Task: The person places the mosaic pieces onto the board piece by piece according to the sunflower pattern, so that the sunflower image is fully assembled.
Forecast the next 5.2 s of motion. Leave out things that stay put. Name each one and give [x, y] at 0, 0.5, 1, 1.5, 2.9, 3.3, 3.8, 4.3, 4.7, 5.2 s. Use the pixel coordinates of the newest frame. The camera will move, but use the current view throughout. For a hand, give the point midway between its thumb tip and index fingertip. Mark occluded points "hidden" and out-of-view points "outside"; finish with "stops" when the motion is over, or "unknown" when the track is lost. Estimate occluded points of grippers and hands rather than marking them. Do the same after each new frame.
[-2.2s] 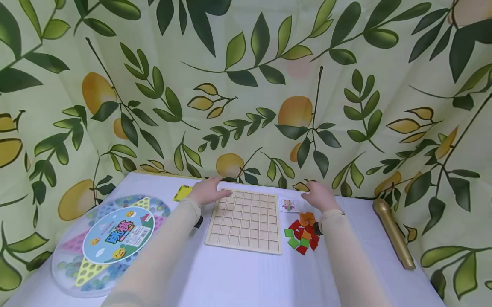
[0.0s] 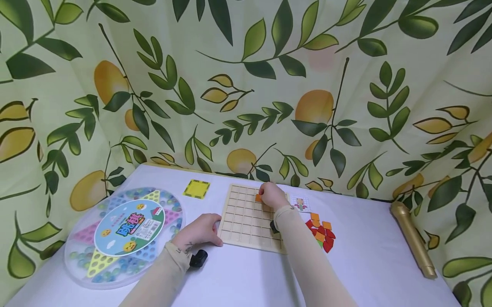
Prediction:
red triangle tile: hidden hidden hidden [321, 228] [301, 207] [268, 193] [256, 187] [255, 186] [252, 191] [250, 195]
right hand: [263, 198] [262, 197] [307, 203] [325, 230] [305, 208] [274, 197] [257, 190] [258, 189] [253, 194] [252, 196]

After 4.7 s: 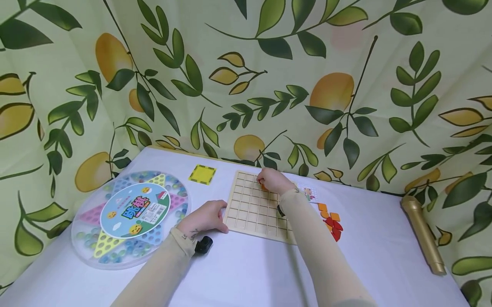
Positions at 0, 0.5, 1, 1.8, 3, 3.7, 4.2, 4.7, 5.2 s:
red triangle tile: hidden hidden hidden hidden [317, 212] [314, 214] [283, 186] [273, 188] [273, 188]
right hand: [261, 183] [260, 186] [259, 186] [261, 186] [317, 219] [316, 212] [286, 186] [277, 188] [276, 189]

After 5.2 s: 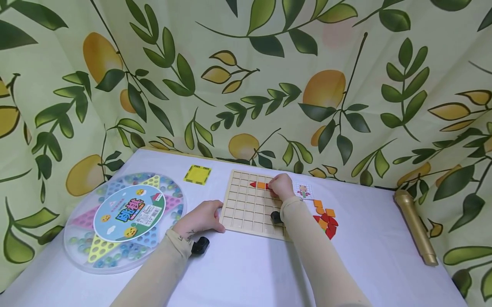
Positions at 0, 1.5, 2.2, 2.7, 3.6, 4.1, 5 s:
orange square tile: [320, 210] [319, 212] [278, 194] [261, 192] stops
right hand: [271, 187] [324, 215] [282, 193] [266, 192] [277, 197] [266, 197] [322, 208]

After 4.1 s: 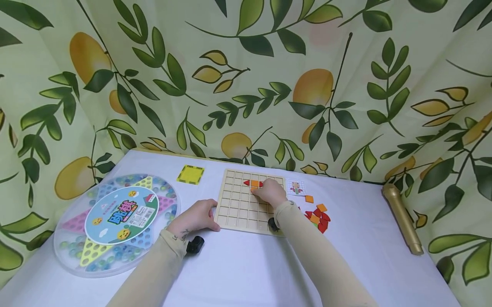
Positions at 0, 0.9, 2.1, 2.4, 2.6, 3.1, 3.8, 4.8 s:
orange square tile: [309, 199] [310, 199] [245, 189] stops
orange square tile: [321, 207] [321, 207] [321, 207] [321, 207] [321, 207] [317, 202] [310, 195] [262, 191]
right hand: [260, 194] [314, 204] [248, 188] [247, 188] [249, 187] [311, 198] [313, 198] [267, 190]

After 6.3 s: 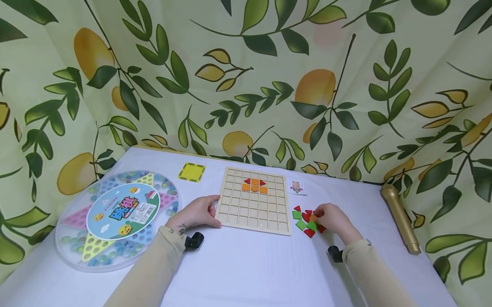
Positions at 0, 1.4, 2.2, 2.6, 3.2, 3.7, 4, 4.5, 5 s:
orange square tile: [314, 217] [255, 195] stops
red triangle tile: [308, 212] [308, 212] [308, 212] [308, 212] [309, 211] [302, 201] [277, 197] [266, 196] [268, 196]
right hand: [317, 222] [258, 194] [264, 192] [305, 202] [311, 216] [305, 205] [281, 199] [267, 197] [269, 195]

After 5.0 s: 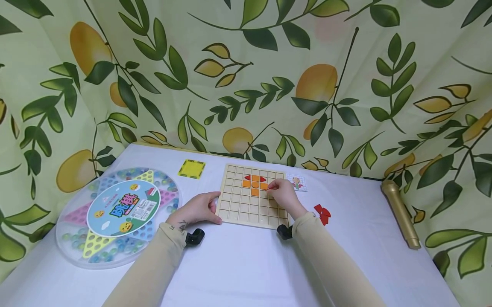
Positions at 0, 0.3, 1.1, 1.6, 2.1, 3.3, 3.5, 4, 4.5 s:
red triangle tile: [298, 204] [298, 204] [298, 204] [298, 204] [298, 204] [298, 204] [298, 204] [299, 203] [254, 188]
right hand: [269, 192] [268, 192] [267, 194] [266, 194] [265, 194] [300, 207] [301, 208] [301, 204] [258, 190]

